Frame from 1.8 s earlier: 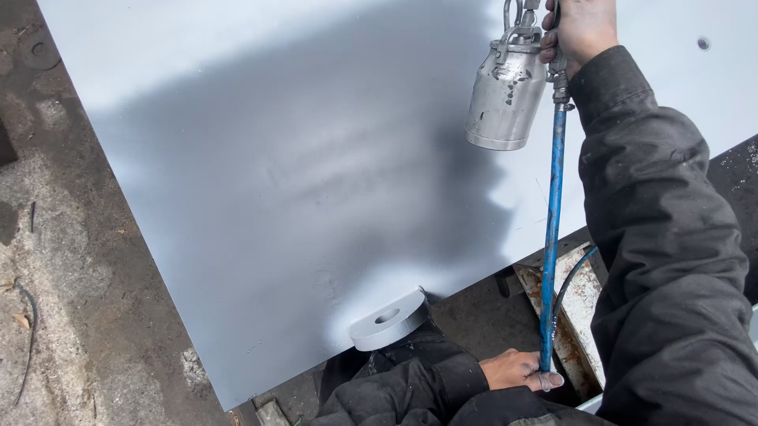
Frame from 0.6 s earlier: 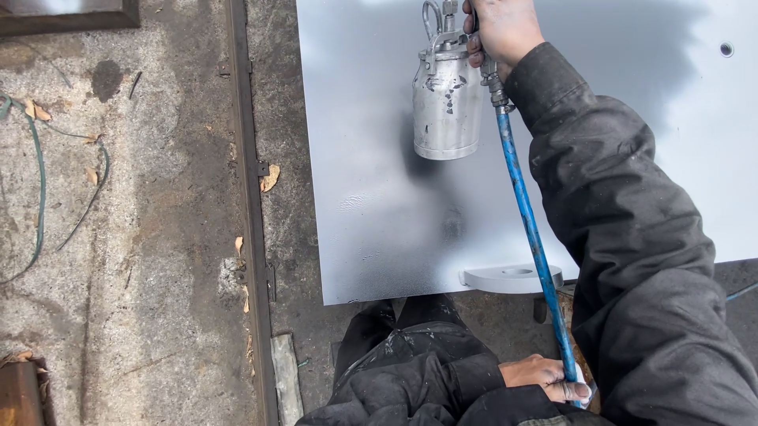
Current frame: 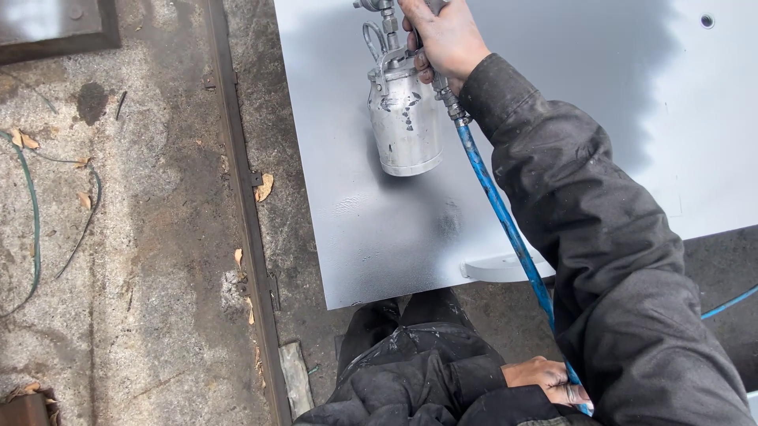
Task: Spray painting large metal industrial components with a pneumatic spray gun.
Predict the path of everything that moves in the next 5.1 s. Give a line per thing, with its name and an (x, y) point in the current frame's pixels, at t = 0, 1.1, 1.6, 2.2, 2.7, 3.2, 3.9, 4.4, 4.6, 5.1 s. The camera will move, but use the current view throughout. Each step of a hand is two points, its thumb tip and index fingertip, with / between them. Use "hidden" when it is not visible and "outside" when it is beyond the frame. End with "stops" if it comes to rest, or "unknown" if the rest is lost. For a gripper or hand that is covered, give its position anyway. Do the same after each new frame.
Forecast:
silver spray gun with paint cup: (403, 83) (539, 77) (493, 36) (498, 47) (548, 62) (557, 63) (460, 63) (390, 75) (346, 87) (371, 95)
blue air hose: (516, 243) (546, 276) (546, 223) (540, 226) (586, 249) (582, 260) (543, 242) (513, 238) (489, 237) (489, 247)
left hand: (585, 396)/(580, 398) outside (588, 369)/(582, 375) (587, 360)/(573, 369) (615, 412)/(597, 415) (580, 419)/(563, 415) (570, 406)/(541, 397) (564, 410)/(569, 403) (547, 402)/(533, 401) outside
right hand: outside/(412, 36) (586, 8)/(574, 32) outside outside/(524, 3) outside/(581, 13) outside/(595, 16) outside/(481, 14) outside/(399, 32) (332, 12)/(348, 51) (365, 21)/(372, 57)

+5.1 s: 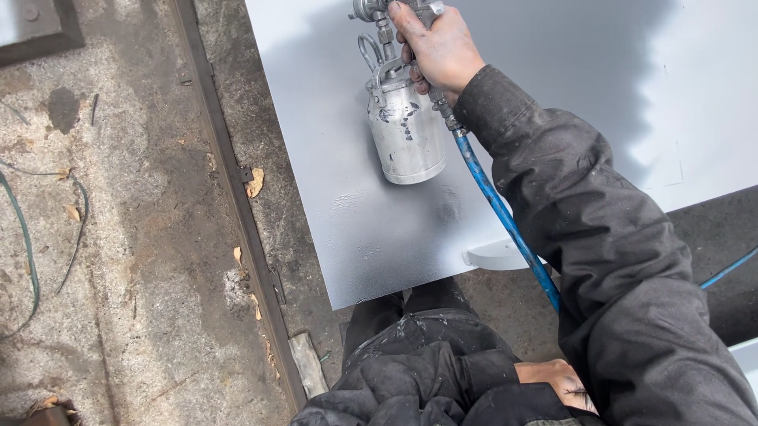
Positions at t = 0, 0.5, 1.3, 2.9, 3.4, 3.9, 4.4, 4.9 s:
silver spray gun with paint cup: (403, 90) (495, 56) (682, 38) (642, 43) (514, 74) (465, 114) (483, 106) (556, 86)
blue air hose: (514, 232) (552, 226) (660, 243) hidden hidden (575, 271) (588, 253) (634, 267)
left hand: (592, 411)/(590, 408) (610, 413)/(613, 408) (678, 403)/(668, 401) unknown
right hand: (395, 8)/(403, 48) outside/(511, 9) outside outside outside/(533, 23) (462, 35)/(468, 71) (480, 29)/(489, 66) (571, 5)/(570, 44)

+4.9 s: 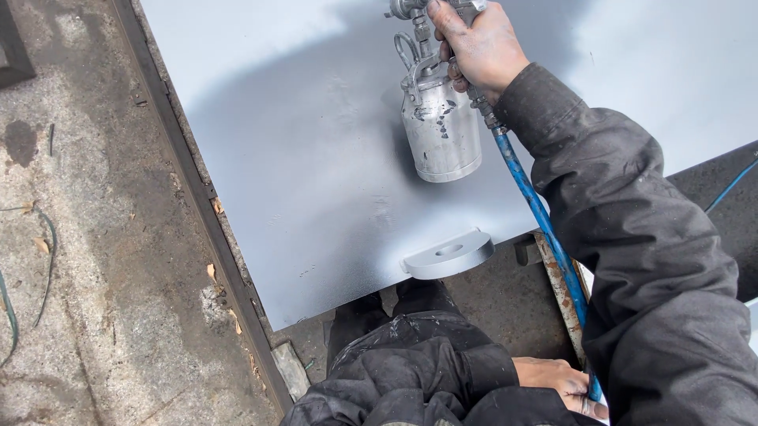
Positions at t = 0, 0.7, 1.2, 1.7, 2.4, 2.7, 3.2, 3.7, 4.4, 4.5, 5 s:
silver spray gun with paint cup: (438, 88) (386, 69) (389, 59) (386, 51) (469, 56) (493, 78) (399, 94) (352, 116) (341, 138) (347, 130) (406, 106)
blue air hose: (560, 254) (529, 214) (525, 197) (514, 174) (566, 212) (574, 251) (527, 243) (493, 237) (468, 259) (476, 259) (499, 264)
left hand: (596, 415)/(587, 414) (589, 362)/(569, 366) (588, 337)/(572, 343) (569, 307)/(556, 307) (569, 352)/(549, 344) (560, 389)/(543, 381) (540, 380)/(529, 373) (554, 361)/(553, 353) (547, 364)/(535, 360) (547, 370)/(533, 366) (541, 393)/(542, 393)
right hand: (434, 7)/(443, 45) outside/(385, 19) outside/(388, 2) outside outside/(488, 1) outside/(520, 32) (394, 10)/(406, 47) (331, 45)/(346, 77) (312, 78)/(334, 109) (326, 67)/(343, 97) (405, 33)/(412, 69)

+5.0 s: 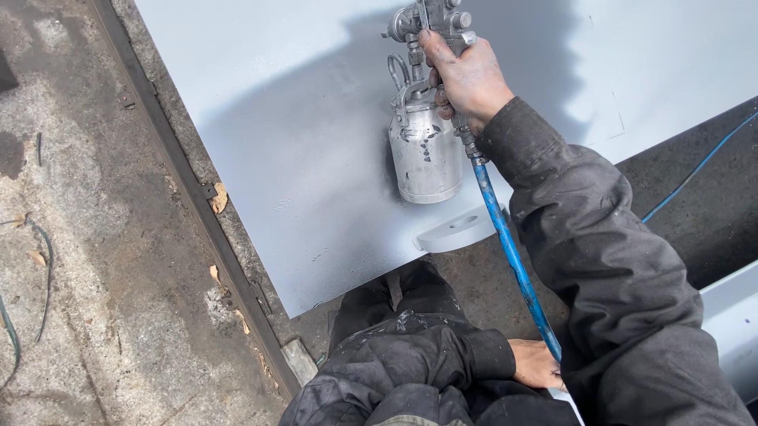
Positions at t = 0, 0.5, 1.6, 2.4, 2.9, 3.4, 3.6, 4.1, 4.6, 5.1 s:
silver spray gun with paint cup: (426, 109) (486, 96) (606, 70) (578, 70) (477, 74) (493, 88) (478, 87) (467, 86) (481, 87) (506, 89)
blue air hose: (514, 258) (535, 267) (622, 256) (595, 270) (488, 259) (524, 270) (509, 264) (499, 267) (486, 275) (514, 279)
left hand: (564, 383)/(563, 383) (575, 399)/(576, 397) (632, 396)/(617, 393) (599, 398)/(577, 388) (506, 375)/(486, 375) (559, 391)/(555, 388) (552, 384)/(548, 382) (559, 376)/(554, 375) (526, 389)/(518, 389) (544, 406)/(539, 402)
right hand: (424, 35)/(431, 71) (504, 24)/(502, 55) outside/(644, 24) outside/(606, 33) (503, 12)/(496, 46) (514, 19)/(511, 55) (499, 16)/(495, 52) (468, 24)/(470, 65) (501, 16)/(496, 56) (529, 19)/(523, 54)

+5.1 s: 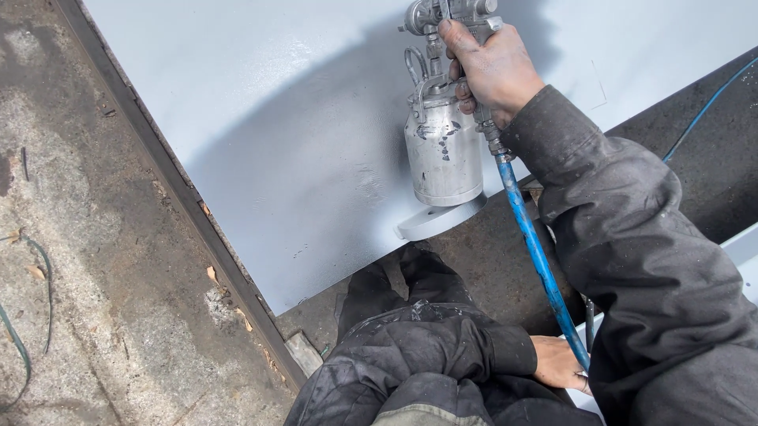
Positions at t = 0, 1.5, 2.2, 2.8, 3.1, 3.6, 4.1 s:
silver spray gun with paint cup: (445, 104) (581, 76) (489, 191) (650, 345) (676, 288) (737, 287) (667, 232)
blue air hose: (539, 260) (690, 265) (648, 310) outside outside outside outside
left hand: (591, 391)/(588, 384) (702, 419)/(700, 408) outside (522, 327)/(576, 305) (569, 270)/(630, 258) (671, 271)/(711, 243) (678, 255)/(715, 239)
right hand: (444, 28)/(451, 64) outside/(606, 27) (479, 112)/(505, 148) (655, 392)/(662, 336) (735, 386)/(707, 303) outside outside

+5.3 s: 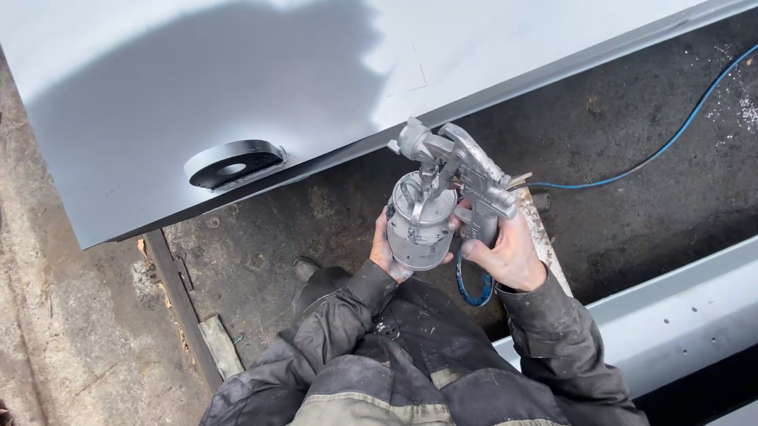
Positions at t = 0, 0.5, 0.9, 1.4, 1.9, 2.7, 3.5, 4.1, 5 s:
silver spray gun with paint cup: (444, 195) (441, 193) (428, 233) (415, 313) (417, 253) (383, 240) (396, 188) (396, 163) (374, 120)
blue air hose: (471, 299) (459, 303) (435, 315) (403, 383) (408, 348) (506, 196) (488, 185) (487, 150) (515, 90)
left hand: (401, 211)/(436, 210) (393, 203)/(425, 201) (379, 222)/(401, 223) (203, 332)/(194, 338) (194, 388)/(199, 384) (246, 374)/(250, 371) (206, 374)/(212, 374) (204, 371)/(210, 369) (251, 359)/(258, 357)
right hand: (459, 251)/(460, 198) (467, 211)/(446, 181) (440, 253)/(426, 229) (424, 329)/(415, 310) (414, 257)/(425, 266) (380, 249)/(385, 241) (391, 186)/(402, 188) (392, 150)/(406, 170) (376, 101)/(389, 118)

